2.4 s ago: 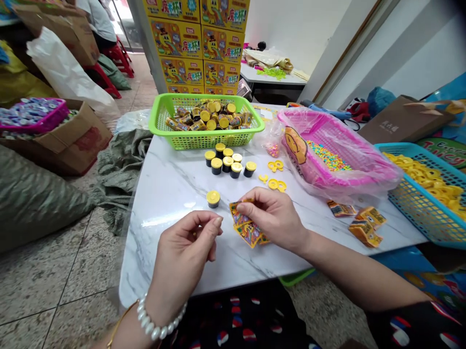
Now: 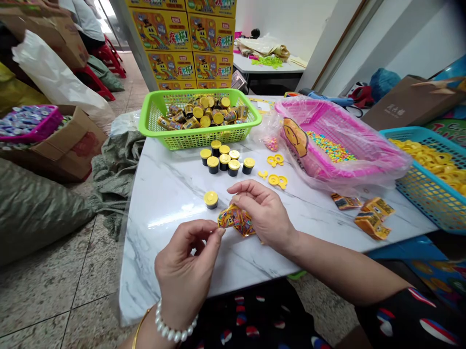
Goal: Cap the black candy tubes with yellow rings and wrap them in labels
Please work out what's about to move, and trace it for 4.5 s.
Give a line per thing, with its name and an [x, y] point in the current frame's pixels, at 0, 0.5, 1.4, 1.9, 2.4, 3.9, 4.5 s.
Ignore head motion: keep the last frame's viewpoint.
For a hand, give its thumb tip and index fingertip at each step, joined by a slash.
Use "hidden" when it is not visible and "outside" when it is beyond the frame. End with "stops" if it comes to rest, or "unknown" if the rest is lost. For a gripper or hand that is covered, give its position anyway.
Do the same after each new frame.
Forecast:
black candy tube with yellow cap: [211, 200] [211, 200] [221, 192] [215, 191] [218, 198] [224, 186] [226, 197]
orange printed label sleeve: [229, 218] [221, 210] [191, 199] [197, 201] [205, 203] [218, 184] [222, 197]
left hand: [220, 233]/[214, 230] [223, 224]/[210, 218] [185, 199]/[188, 200] [191, 201]/[191, 202] [197, 202]/[199, 203] [229, 183]/[230, 184] [225, 180]/[228, 199]
right hand: [231, 199]/[229, 193] [228, 214]/[227, 193] [224, 199]/[221, 187] [219, 201]/[220, 186] [221, 211]/[224, 194] [236, 198]/[232, 183] [231, 193]/[230, 187]

